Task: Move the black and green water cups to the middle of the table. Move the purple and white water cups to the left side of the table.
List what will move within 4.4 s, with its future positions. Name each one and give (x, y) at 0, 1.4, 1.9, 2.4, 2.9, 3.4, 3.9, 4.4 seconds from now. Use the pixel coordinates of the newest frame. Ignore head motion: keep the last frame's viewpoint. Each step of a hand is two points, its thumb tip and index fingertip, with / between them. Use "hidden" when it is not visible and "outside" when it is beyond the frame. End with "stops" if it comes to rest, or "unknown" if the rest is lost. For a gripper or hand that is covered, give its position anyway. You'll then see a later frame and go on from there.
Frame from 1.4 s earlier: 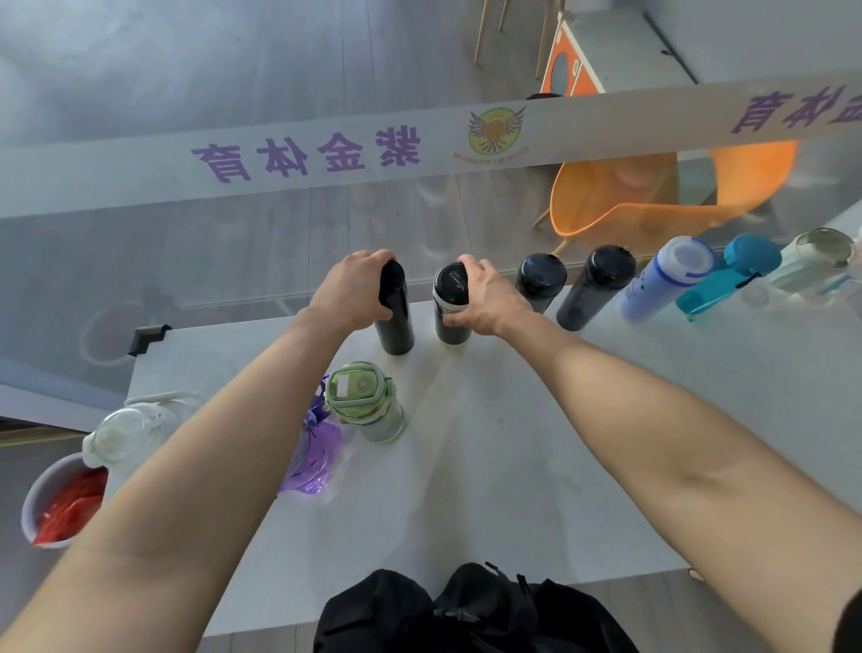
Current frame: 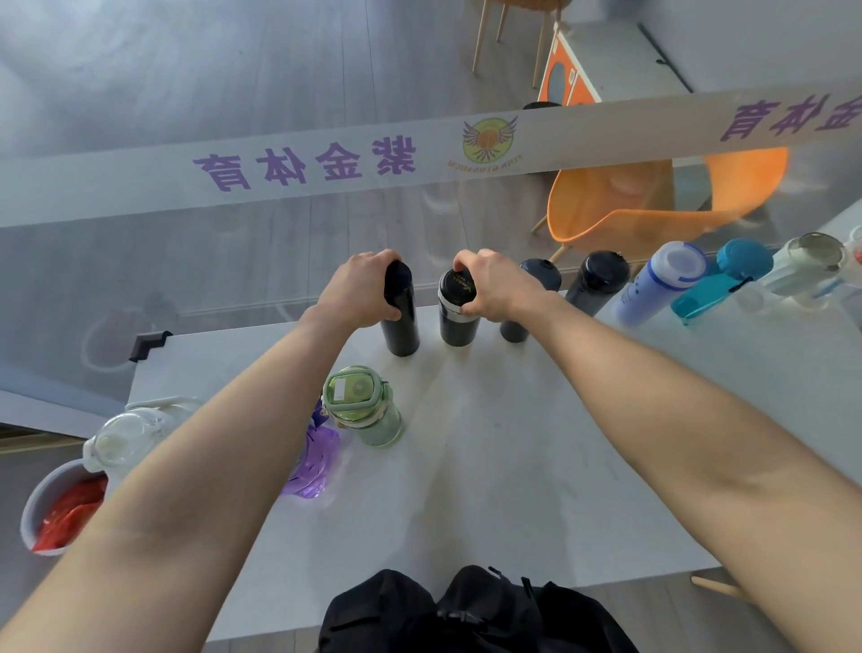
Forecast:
green water bottle: (364, 405) (335, 365) (321, 319) (321, 325) (321, 317) stops
purple water bottle with strap: (311, 458) (311, 458) (311, 458) (311, 458) (311, 458) (291, 439) (271, 402) (272, 372)
white water bottle: (135, 438) (135, 438) (135, 438) (135, 438) (135, 438) (140, 461) (106, 430) (101, 409)
left hand: (396, 315)/(395, 267) (244, 371)/(246, 349) (225, 363)/(234, 341) (227, 371)/(236, 348) (194, 388)/(196, 362) (153, 497)/(134, 402) (144, 450)/(119, 388) (140, 428)/(110, 373)
right hand: (460, 314)/(458, 270) (323, 373)/(319, 323) (298, 323)/(314, 284) (297, 327)/(320, 280) (229, 380)/(237, 343) (271, 493)/(244, 418) (217, 440)/(226, 369) (223, 410)/(227, 335)

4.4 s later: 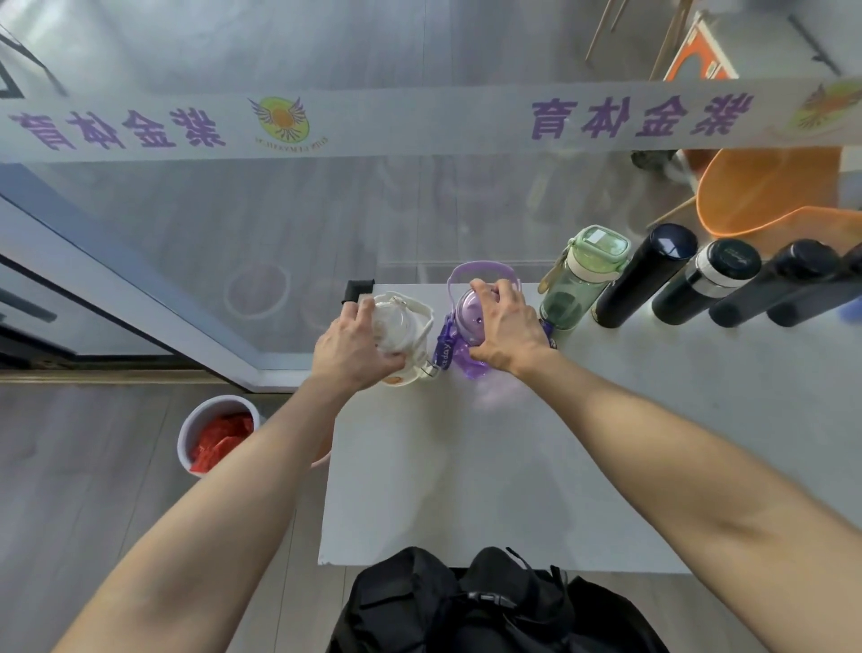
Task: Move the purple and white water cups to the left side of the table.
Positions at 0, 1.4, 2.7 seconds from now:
purple water bottle with strap: (480, 327) (484, 305) (481, 304)
white water bottle: (397, 334) (393, 305) (397, 303)
left hand: (408, 359)/(374, 306) (412, 314)/(370, 274) (393, 328)/(370, 266)
right hand: (469, 354)/(476, 283) (461, 319)/(494, 242) (468, 318)/(489, 264)

